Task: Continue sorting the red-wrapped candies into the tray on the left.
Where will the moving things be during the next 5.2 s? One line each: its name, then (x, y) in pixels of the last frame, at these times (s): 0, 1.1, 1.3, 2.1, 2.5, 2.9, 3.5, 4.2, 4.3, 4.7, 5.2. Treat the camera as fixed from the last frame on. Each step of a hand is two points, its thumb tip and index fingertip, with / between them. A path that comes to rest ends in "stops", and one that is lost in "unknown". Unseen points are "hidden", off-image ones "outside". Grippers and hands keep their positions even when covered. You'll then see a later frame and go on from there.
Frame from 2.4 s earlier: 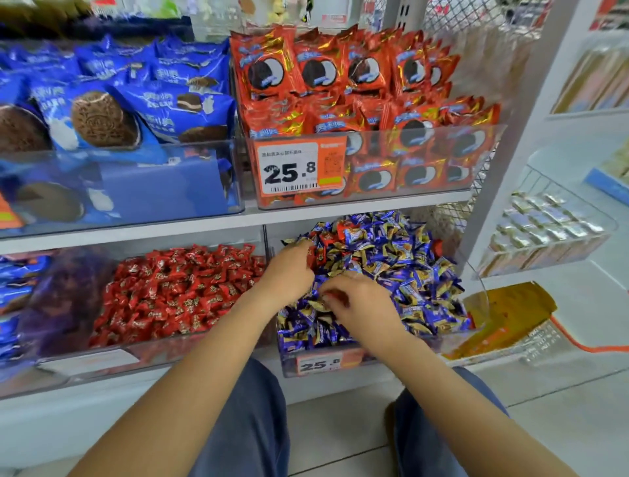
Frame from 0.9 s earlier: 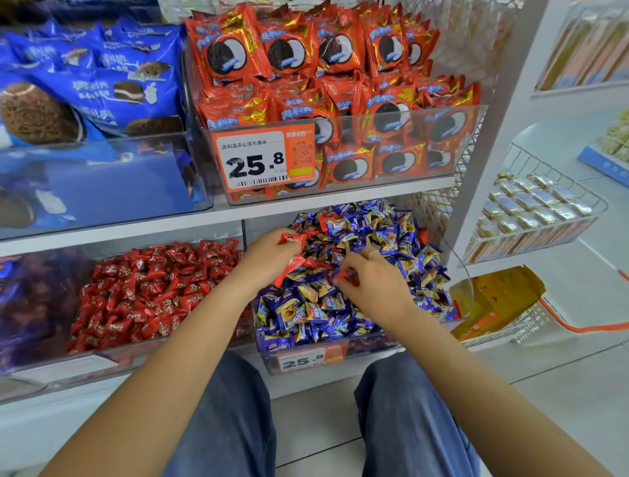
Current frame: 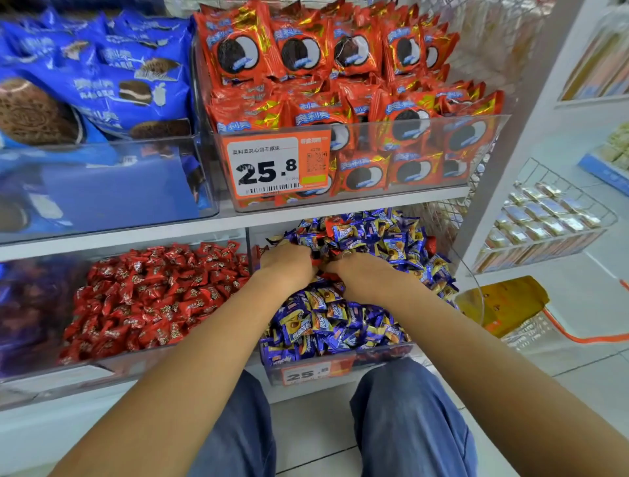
bunch of red-wrapped candies: (316, 264) (158, 294) hidden hidden hidden hidden hidden hidden hidden hidden hidden
bunch of red-wrapped candies: (332, 276) (191, 292) hidden hidden hidden hidden hidden hidden hidden hidden hidden
bunch of red-wrapped candies: hidden hidden hidden hidden (336, 232) (340, 262) (308, 261) (337, 247) (340, 247) (324, 243) (337, 240)
bunch of red-wrapped candies: (430, 245) (430, 245) (430, 245) (430, 245) (430, 245) (430, 245) (430, 245) (427, 241) (451, 240) (430, 244) hidden
left hand: (311, 264)/(302, 265) (161, 267)/(165, 276) (126, 259)/(137, 262) (335, 222)/(315, 220) (346, 235)/(331, 223) (351, 269)/(341, 248) (308, 266)/(316, 242) (338, 243)/(340, 237) (353, 253)/(345, 244) (327, 248)/(318, 245) (332, 244)/(339, 220)
right hand: (345, 282)/(321, 266) (171, 286)/(180, 267) (175, 272)/(182, 257) (387, 274)/(395, 240) (386, 276)/(386, 244) (384, 277)/(387, 245) (341, 272)/(312, 253) (417, 240)/(413, 237) (446, 239)/(436, 235) (435, 240)/(433, 251) (429, 255)/(426, 246)

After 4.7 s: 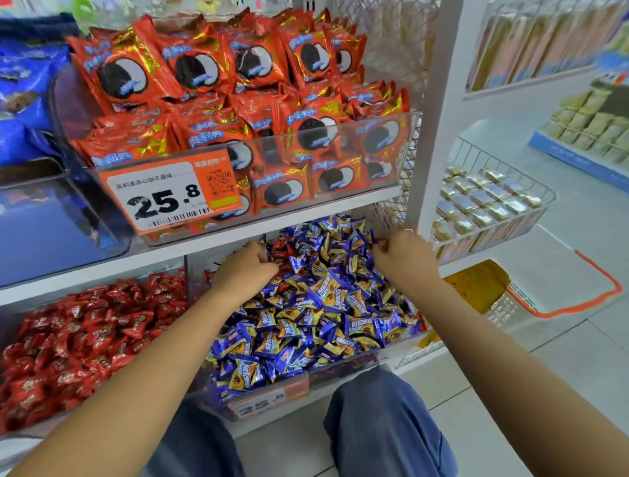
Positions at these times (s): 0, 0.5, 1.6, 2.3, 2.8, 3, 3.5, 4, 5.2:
bunch of red-wrapped candies: (272, 260) (289, 253) (228, 285) (229, 285) (230, 284) (230, 284) (227, 284) (216, 281) hidden
bunch of red-wrapped candies: (381, 245) hidden (286, 274) (299, 268) (307, 260) (310, 257) (272, 277) (285, 264) hidden
left hand: (276, 264)/(266, 262) (282, 258)/(289, 232) (233, 288)/(228, 290) (230, 285)/(227, 283) (230, 287)/(229, 284) (230, 286)/(230, 285) (229, 286)/(227, 283) (222, 280)/(221, 278) (39, 341)/(48, 319)
right hand: (380, 242)/(381, 253) (379, 256)/(376, 248) (270, 292)/(270, 267) (297, 272)/(278, 256) (304, 274)/(293, 267) (300, 271)/(292, 248) (262, 294)/(259, 273) (271, 272)/(268, 260) (177, 300)/(158, 301)

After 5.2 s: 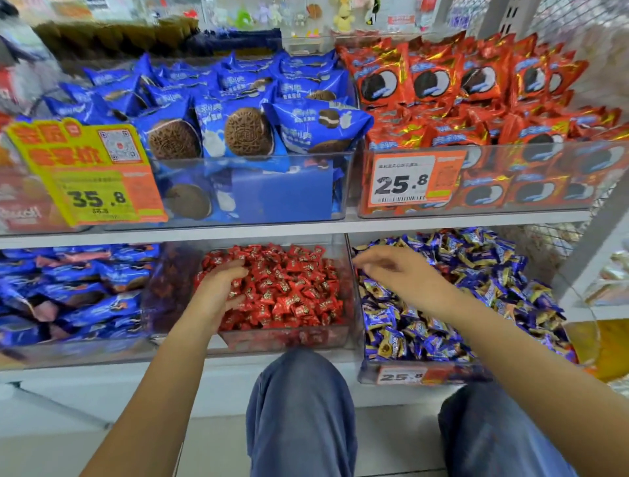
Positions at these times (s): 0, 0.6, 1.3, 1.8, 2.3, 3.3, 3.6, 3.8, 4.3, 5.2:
left hand: (246, 272)/(250, 258) (472, 326)/(471, 287) (429, 274)/(429, 262) (554, 354)/(556, 355) (519, 333)/(528, 327) (544, 357)/(539, 347) (506, 361)/(523, 350) (512, 347)/(524, 340) (485, 283)/(481, 265) (431, 270)/(433, 255)
right hand: (362, 267)/(349, 264) (540, 301)/(544, 285) (583, 344)/(588, 306) (588, 362)/(586, 307) (579, 359)/(590, 304) (581, 358)/(588, 307) (580, 360)/(586, 307) (578, 360)/(595, 307) (589, 371)/(588, 306) (484, 295)/(484, 270)

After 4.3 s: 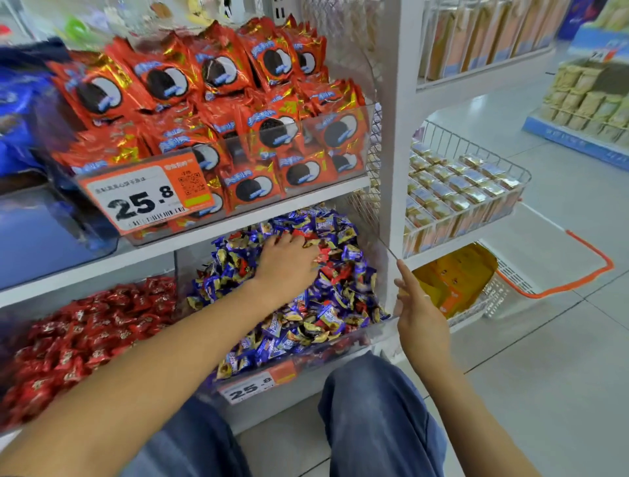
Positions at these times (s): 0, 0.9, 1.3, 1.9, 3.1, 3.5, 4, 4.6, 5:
bunch of red-wrapped candies: hidden hidden hidden (251, 273) (239, 293) (250, 297) (229, 306) (228, 293) (248, 291)
bunch of red-wrapped candies: hidden (331, 267) (333, 266) (331, 280) (347, 262) (315, 284) (325, 280) (318, 273) (324, 282)
left hand: (318, 264)/(317, 246) (248, 272)/(254, 255) (291, 280)/(296, 252) (255, 277)/(256, 274) (231, 277)/(244, 260) (234, 294)/(258, 278) (241, 306)/(235, 297) (244, 298)/(227, 295) (243, 282)/(246, 274)
right hand: (413, 315)/(397, 259) (326, 274)/(324, 250) (329, 267)/(327, 257) (326, 285)/(327, 270) (335, 265)/(341, 268) (304, 288)/(298, 282) (312, 285)/(324, 287) (305, 274)/(306, 268) (316, 274)/(298, 256)

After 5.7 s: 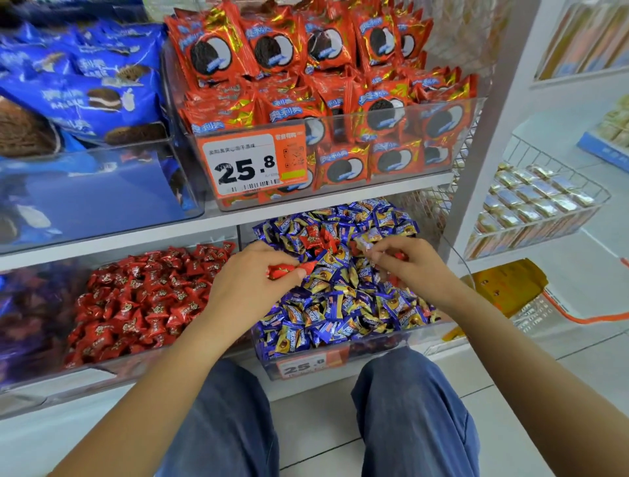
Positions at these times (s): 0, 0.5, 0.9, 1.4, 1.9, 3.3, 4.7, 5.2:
bunch of red-wrapped candies: (291, 269) (136, 297) hidden hidden hidden hidden hidden hidden
bunch of red-wrapped candies: (395, 258) (186, 286) hidden hidden hidden hidden hidden hidden
bunch of red-wrapped candies: (320, 239) (320, 239) (320, 239) (328, 240) (336, 237) (322, 269) (314, 276) (309, 274)
bunch of red-wrapped candies: hidden hidden hidden hidden hidden hidden (414, 276) (397, 274)
left hand: (305, 268)/(303, 261) (151, 293)/(151, 292) (131, 291)/(139, 285) (326, 246)/(322, 218) (338, 238)/(333, 220) (337, 269)/(329, 260) (330, 276)/(320, 261) (326, 273)/(319, 264)
right hand: (374, 252)/(368, 258) (162, 275)/(161, 275) (211, 267)/(207, 268) (378, 265)/(370, 265) (395, 258)/(381, 241) (422, 273)/(423, 269) (427, 273)/(421, 268) (436, 276)/(425, 272)

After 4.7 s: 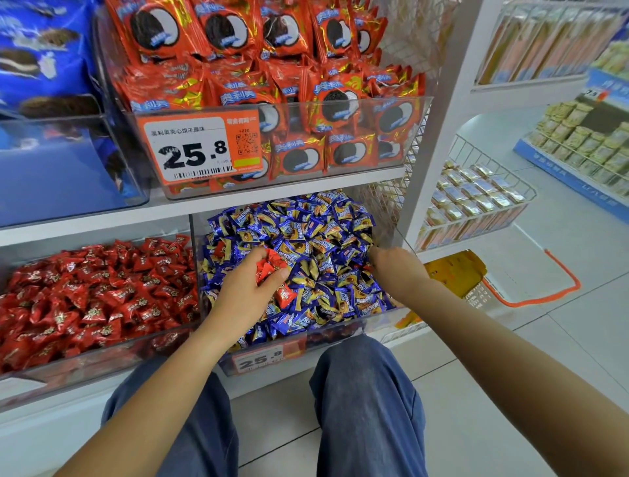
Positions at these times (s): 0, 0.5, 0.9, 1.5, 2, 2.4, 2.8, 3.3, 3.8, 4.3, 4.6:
bunch of red-wrapped candies: (271, 269) (266, 265) (261, 268) (243, 246) (258, 293) (272, 293) (172, 268) (41, 291) hidden hidden hidden
bunch of red-wrapped candies: (370, 267) (353, 264) (338, 262) (312, 259) (330, 264) (371, 268) (267, 261) (136, 267) hidden hidden hidden
left hand: (287, 267)/(278, 253) (283, 264)/(276, 256) (277, 267)/(267, 254) (262, 246)/(260, 244) (268, 290)/(269, 269) (280, 292)/(278, 265) (196, 264)/(192, 260) (75, 290)/(60, 270) (185, 296)/(164, 254) (157, 268)/(152, 252) (254, 245)/(248, 219)
right hand: (381, 264)/(376, 259) (389, 266)/(380, 263) (375, 264)/(371, 264) (299, 258)/(301, 262) (319, 263)/(320, 265) (362, 265)/(365, 271) (253, 260)/(256, 265) (121, 259)/(130, 247) (187, 292)/(180, 260) (207, 294)/(204, 262) (284, 275)/(281, 261)

